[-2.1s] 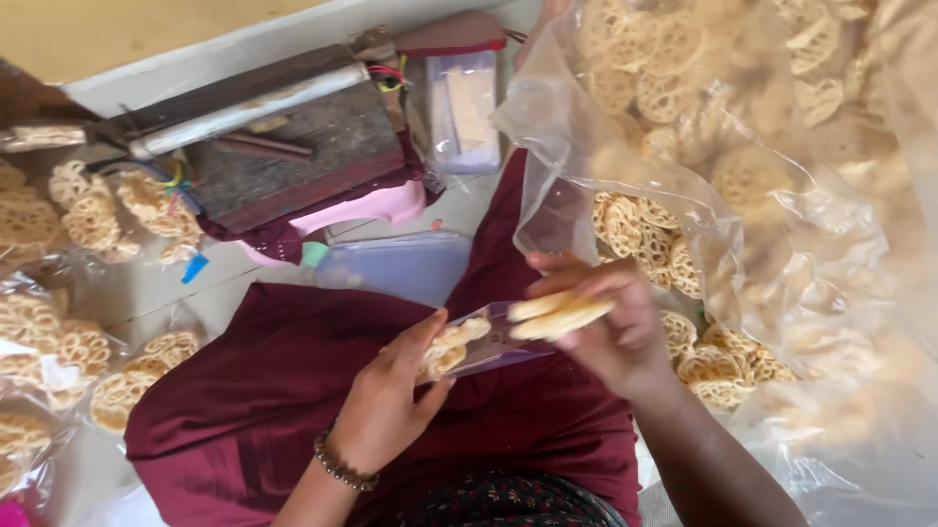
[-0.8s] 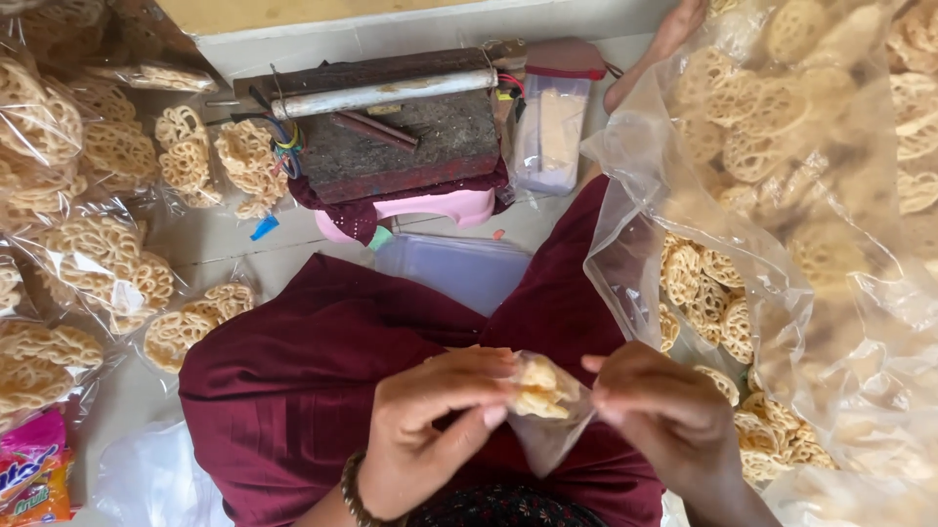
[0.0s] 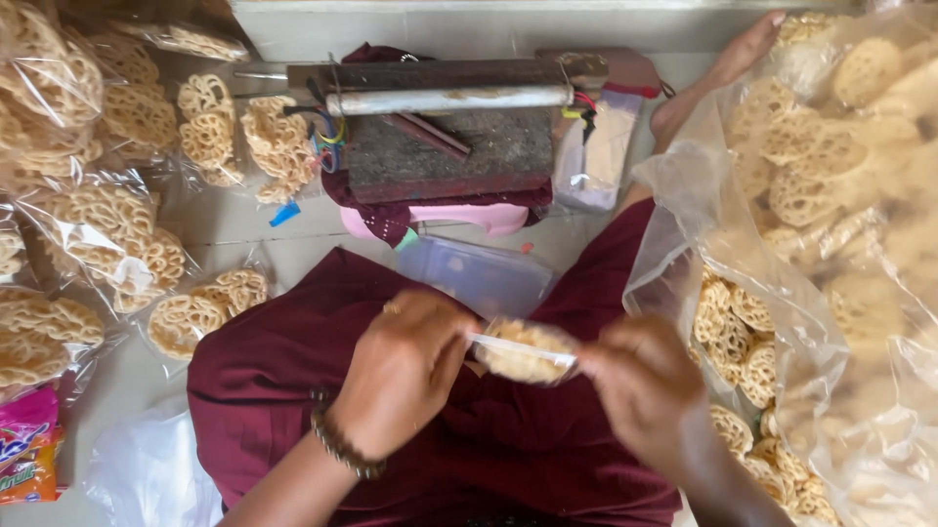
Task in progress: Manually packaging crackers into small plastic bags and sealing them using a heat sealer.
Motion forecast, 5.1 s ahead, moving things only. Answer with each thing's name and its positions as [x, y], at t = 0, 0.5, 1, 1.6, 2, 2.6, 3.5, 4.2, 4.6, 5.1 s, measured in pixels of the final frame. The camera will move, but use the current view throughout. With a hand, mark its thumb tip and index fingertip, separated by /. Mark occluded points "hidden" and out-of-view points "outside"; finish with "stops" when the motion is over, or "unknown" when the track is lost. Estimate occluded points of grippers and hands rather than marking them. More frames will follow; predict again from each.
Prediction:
small clear plastic bag: [525, 353] [474, 192] [474, 199] [495, 417] [468, 468] hidden hidden hidden hidden hidden
round lattice crackers: [525, 351] [472, 171] [473, 178] [495, 415] [479, 468] hidden hidden hidden hidden hidden
small clear plastic bag: hidden hidden hidden hidden hidden hidden [517, 364] [533, 458] [514, 427] [526, 450]
round lattice crackers: hidden hidden hidden hidden hidden hidden hidden [705, 434] [756, 427] [687, 482]
left hand: [461, 339]/[467, 333] [411, 118]/[416, 123] [410, 130]/[418, 132] [362, 443]/[366, 442] outside [461, 298]/[452, 276] [521, 354]/[523, 305] [484, 400]/[489, 353] [419, 356]/[433, 337] [509, 407]/[524, 416]
right hand: [593, 351]/[588, 351] [536, 109]/[537, 117] [542, 119]/[541, 124] [580, 386]/[574, 348] [528, 517]/[523, 488] [747, 461]/[748, 450] [704, 478]/[756, 455] [716, 448]/[727, 425] [767, 438]/[765, 425] outside/[723, 490]

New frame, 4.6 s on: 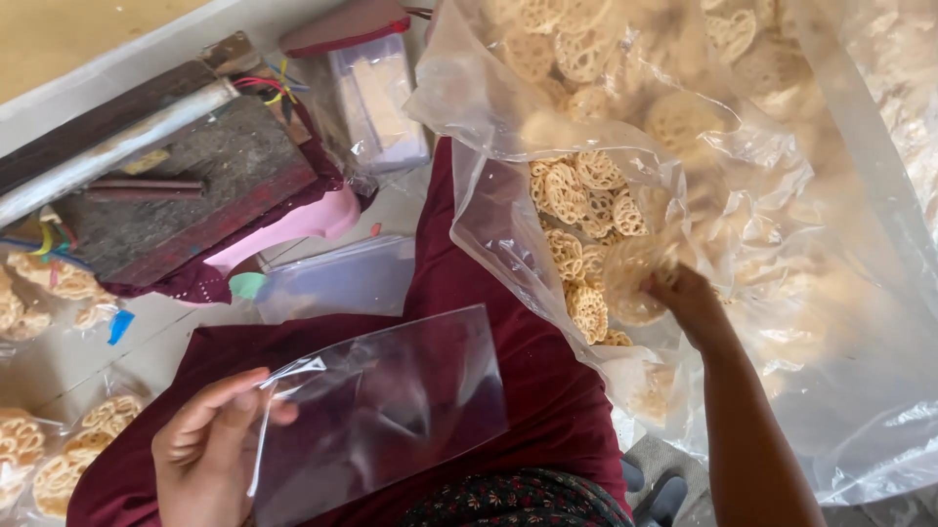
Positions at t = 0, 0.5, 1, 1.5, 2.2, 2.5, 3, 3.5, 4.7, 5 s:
small clear plastic bag: [384, 410] [329, 441] [312, 393] [315, 385] [395, 397] [435, 442] [420, 394] [412, 390] [384, 362] [379, 400]
round lattice crackers: [639, 280] [441, 396] [362, 368] [343, 373] [411, 388] [434, 461] [419, 421] [417, 417] [367, 389] [364, 428]
round lattice cracker: hidden hidden hidden hidden hidden hidden hidden [606, 284] [502, 277] [397, 384]
left hand: [245, 402]/[256, 377] [306, 410]/[304, 415] [301, 411]/[299, 363] [314, 407]/[308, 356] [381, 456]/[393, 400] [431, 474]/[449, 430] [411, 432]/[408, 374] [406, 428]/[404, 373] [368, 427]/[343, 349] [374, 454]/[358, 368]
right hand: [647, 285]/[648, 273] [466, 428]/[473, 385] [398, 384]/[370, 345] [375, 368]/[394, 366] [446, 365]/[442, 331] [452, 422]/[451, 420] [599, 278]/[610, 263] [613, 275]/[613, 271] [523, 252]/[528, 229] [403, 351]/[374, 347]

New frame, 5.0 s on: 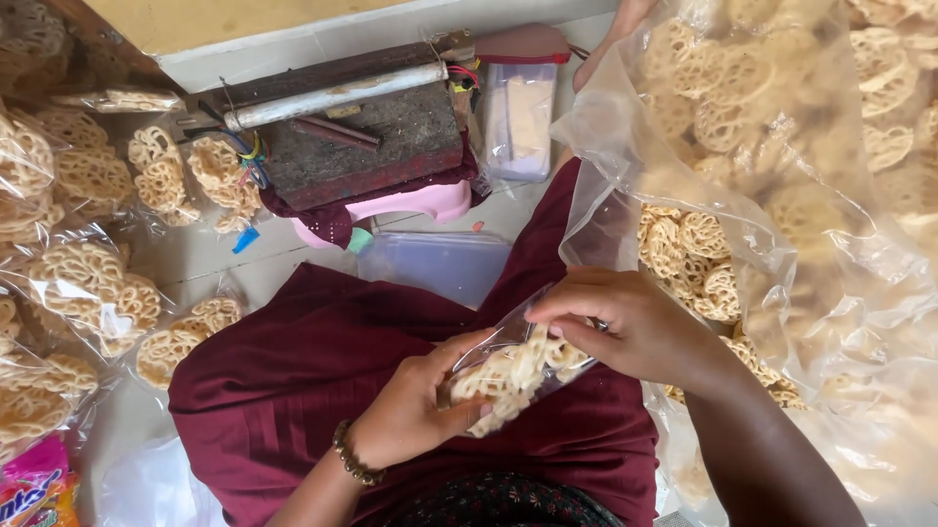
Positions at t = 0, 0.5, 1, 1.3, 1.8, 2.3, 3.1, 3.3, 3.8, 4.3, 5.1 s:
small clear plastic bag: [513, 366] [511, 398] [499, 400] [483, 406] [472, 426] [451, 400] [443, 389] [455, 370] [441, 361] [438, 217] [412, 182]
round lattice crackers: [494, 386] [498, 415] [493, 418] [481, 419] [467, 439] [452, 417] [442, 403] [444, 345] [439, 368] [442, 221] [418, 206]
round lattice cracker: [542, 356] [526, 393] [506, 393] [489, 396] [475, 419] [455, 402] [445, 389] [446, 335] [441, 359] [440, 211] [409, 165]
left hand: [486, 414]/[495, 333] [491, 439]/[505, 367] [493, 420]/[507, 359] [496, 408]/[504, 353] [487, 412]/[504, 381] [456, 397]/[464, 354] [397, 371]/[395, 351] [416, 391]/[413, 378] [368, 357]/[381, 329] [370, 200]/[381, 208] [327, 120]/[336, 124]
right hand: [554, 329]/[532, 317] [542, 365]/[533, 359] [543, 376]/[540, 377] [528, 394]/[529, 393] [513, 403]/[519, 399] [522, 377]/[512, 353] [528, 359]/[523, 348] [516, 392]/[510, 389] [521, 353]/[510, 347] [497, 163]/[483, 172] [447, 94]/[449, 96]

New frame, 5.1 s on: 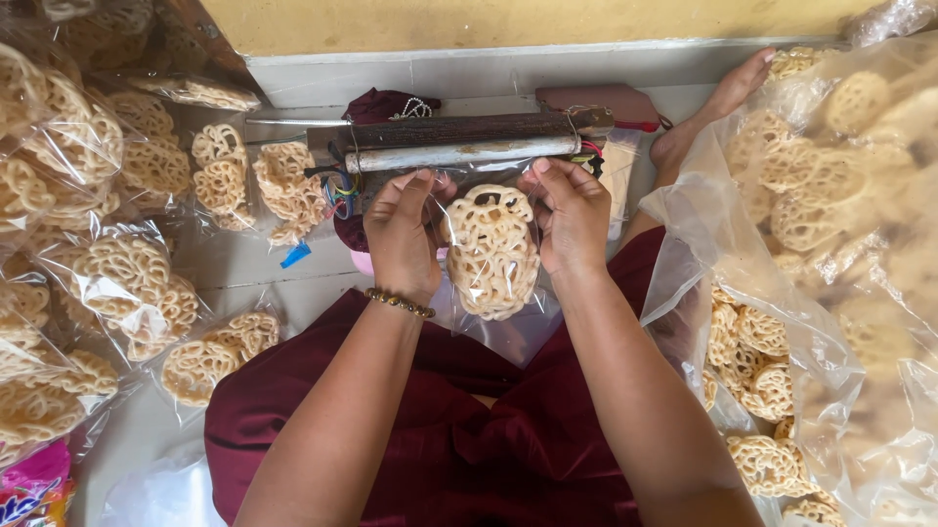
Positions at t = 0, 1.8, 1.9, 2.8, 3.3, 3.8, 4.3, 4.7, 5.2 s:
small clear plastic bag: hidden hidden hidden [482, 311] [579, 501] [570, 497] [518, 470] [526, 516] [499, 415]
round lattice crackers: hidden hidden hidden hidden [752, 388] [771, 420] [775, 428] [633, 468] [572, 439]
left hand: [422, 174]/[429, 178] [80, 353]/[85, 389] [340, 329]/[334, 296] [436, 317]/[423, 277] [593, 523]/[600, 479] [548, 473]/[534, 382] [496, 425]/[505, 400] [521, 458]/[537, 431] [523, 439]/[543, 422]
right hand: [542, 163]/[542, 164] [569, 444]/[575, 368] [658, 417]/[660, 378] [731, 476]/[753, 445] [762, 397]/[785, 382] [780, 425]/[780, 418] [797, 433]/[789, 417] [665, 486]/[658, 446] [585, 446]/[599, 449]

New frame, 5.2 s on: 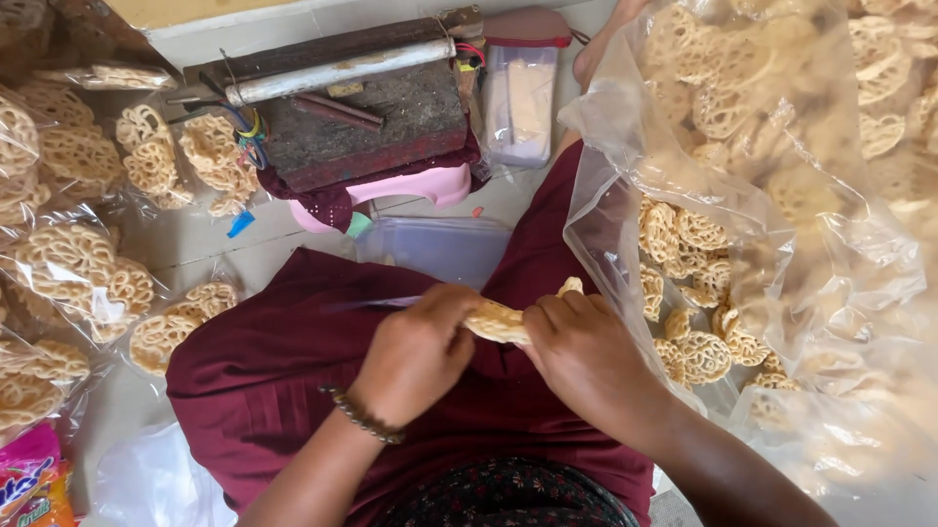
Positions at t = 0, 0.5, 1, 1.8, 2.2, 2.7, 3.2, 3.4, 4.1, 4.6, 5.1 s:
small clear plastic bag: [440, 310] [494, 325] [483, 308] [497, 410] [512, 406] [442, 324] [548, 344] [538, 359] [504, 397] [513, 362] [494, 345]
round lattice crackers: [510, 319] [515, 296] [483, 305] [496, 427] [497, 434] [451, 349] [522, 348] [522, 384] [498, 413] [507, 364] [489, 345]
round lattice cracker: hidden hidden hidden hidden hidden [718, 310] [558, 336] [542, 344] [509, 392] [513, 352] [493, 338]
left hand: [466, 328]/[481, 309] [467, 327]/[478, 287] [489, 321]/[499, 266] [504, 409]/[511, 363] [499, 451]/[510, 371] [460, 372]/[448, 291] [505, 374]/[510, 302] [517, 417]/[523, 333] [507, 386]/[522, 354] [471, 365]/[470, 342] [435, 347]/[443, 326]
right hand: [521, 322]/[535, 324] [561, 316]/[548, 299] [505, 363]/[501, 315] [525, 401]/[528, 398] [701, 308]/[708, 299] [709, 314]/[717, 303] [580, 361]/[580, 287] [578, 354]/[571, 321] [543, 373]/[542, 374] [591, 358]/[582, 347] [573, 355]/[561, 350]

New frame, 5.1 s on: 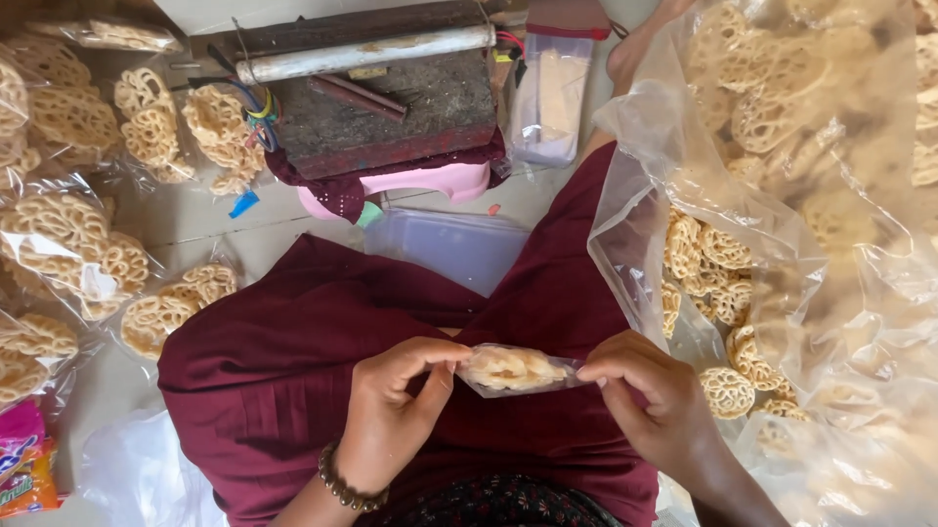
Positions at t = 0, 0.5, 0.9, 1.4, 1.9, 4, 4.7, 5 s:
small clear plastic bag: [516, 370] [445, 225] [374, 124] [387, 124] [389, 134] hidden [72, 85] [72, 85]
round lattice crackers: [511, 370] [456, 236] [402, 155] [398, 156] [399, 161] hidden [60, 117] [60, 117]
round lattice cracker: [516, 363] [449, 219] [383, 126] [396, 111] [395, 113] hidden [85, 48] [85, 48]
round lattice crackers: hidden hidden hidden hidden hidden hidden [773, 321] [761, 338]
left hand: [454, 368]/[466, 349] [406, 288]/[394, 213] [404, 203]/[403, 180] [341, 85]/[349, 90] [330, 85]/[336, 87] unknown
right hand: [598, 385]/[587, 381] [566, 263]/[561, 255] [533, 205]/[528, 195] [474, 64]/[475, 70] [469, 61]/[470, 65] [584, 343]/[587, 283] [737, 325]/[800, 298] [737, 348]/[771, 329]

